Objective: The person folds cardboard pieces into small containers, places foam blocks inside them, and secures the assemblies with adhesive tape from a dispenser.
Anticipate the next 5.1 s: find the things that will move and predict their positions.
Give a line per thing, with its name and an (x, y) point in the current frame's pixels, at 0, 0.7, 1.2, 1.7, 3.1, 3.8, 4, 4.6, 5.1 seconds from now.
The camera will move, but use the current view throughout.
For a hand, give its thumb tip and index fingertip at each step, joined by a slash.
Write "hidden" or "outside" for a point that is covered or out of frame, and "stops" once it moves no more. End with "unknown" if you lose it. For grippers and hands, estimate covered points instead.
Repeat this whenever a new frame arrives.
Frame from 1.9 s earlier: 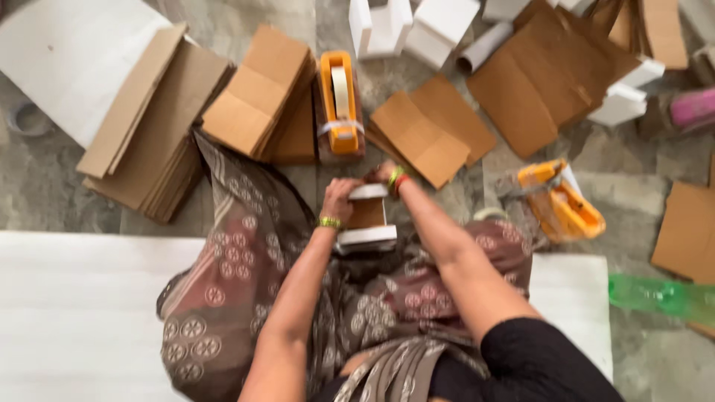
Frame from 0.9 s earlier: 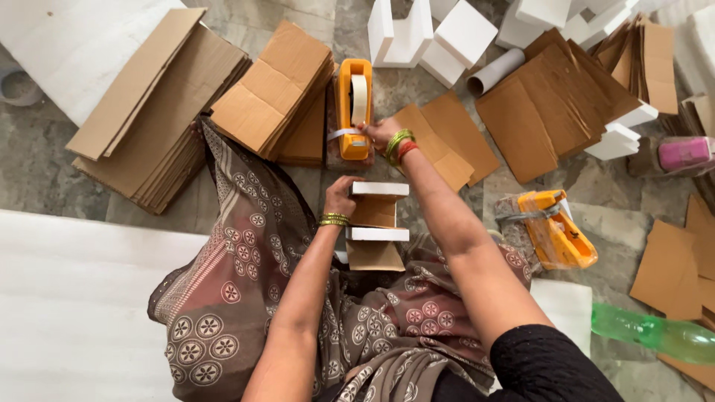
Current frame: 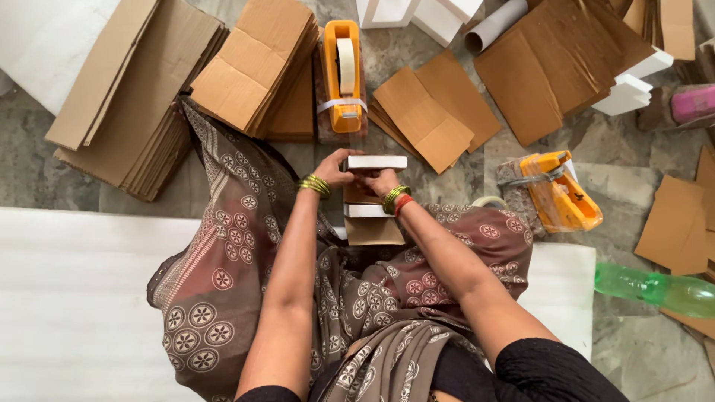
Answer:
U-shaped foam block with cardboard lining: (372, 199) (375, 198) (374, 198) (376, 202) (379, 190) (353, 173) stops
left hand: (349, 175)/(358, 153) (351, 174)/(355, 155) (348, 174)/(346, 159) (348, 184)/(350, 164) (358, 174)/(353, 163) (337, 158)/(349, 139) stops
right hand: (356, 177)/(359, 170) (355, 133)/(361, 134) (342, 151)/(349, 139) (351, 152)/(354, 140) (418, 171)/(409, 171) (385, 155)/(386, 137) (367, 148)/(367, 133) (374, 107)/(377, 104) (365, 112)/(367, 120)

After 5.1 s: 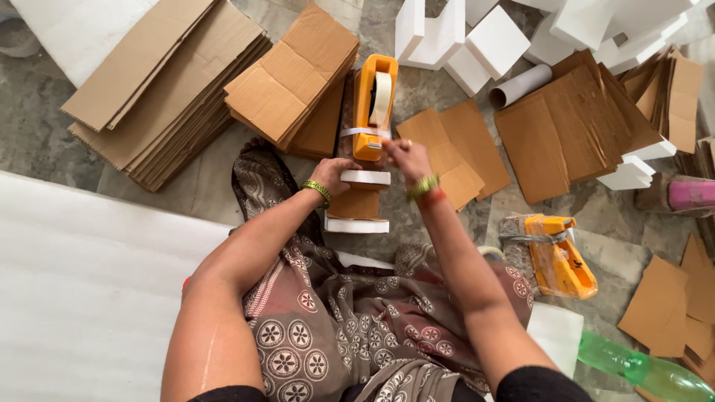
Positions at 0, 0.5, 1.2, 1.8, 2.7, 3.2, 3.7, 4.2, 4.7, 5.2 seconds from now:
U-shaped foam block with cardboard lining: (356, 202) (362, 202) (358, 210) (352, 215) (376, 212) (382, 204) (373, 209) (368, 216) stops
left hand: (347, 183)/(359, 168) (354, 180)/(365, 165) (345, 187)/(364, 174) (345, 192)/(360, 180) (363, 192)/(366, 174) (368, 185)/(376, 169) (360, 192)/(371, 172) (359, 197)/(361, 174) (361, 201)/(361, 178) (358, 202)/(358, 180)
right hand: (385, 144)/(385, 152) (382, 203)/(381, 201) (399, 183)/(396, 178) (365, 173)/(366, 173) (372, 136)/(379, 144) (379, 203)/(379, 208) (370, 200)/(370, 190) (379, 209)/(380, 211) (366, 157)/(365, 164) (363, 155)/(363, 161)

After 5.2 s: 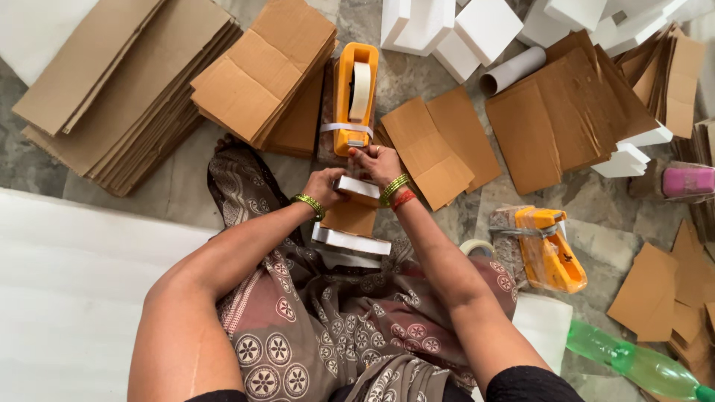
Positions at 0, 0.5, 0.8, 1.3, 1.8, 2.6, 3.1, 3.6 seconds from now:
U-shaped foam block with cardboard lining: (353, 216) (346, 218) (347, 217) (355, 200) (385, 219) (382, 204) (362, 196) (362, 185)
left hand: (347, 199)/(347, 176) (341, 193)/(331, 173) (335, 193)/(343, 174) (322, 173)/(324, 160) (401, 229)/(397, 173) (367, 199)/(352, 165) (352, 188)/(352, 164) (352, 172)/(356, 151)
right hand: (352, 152)/(352, 158) (338, 169)/(347, 166) (341, 181)/(349, 179) (377, 196)/(386, 178) (406, 200)/(405, 188) (408, 212)/(422, 191) (396, 129)/(393, 128) (374, 111)/(375, 116)

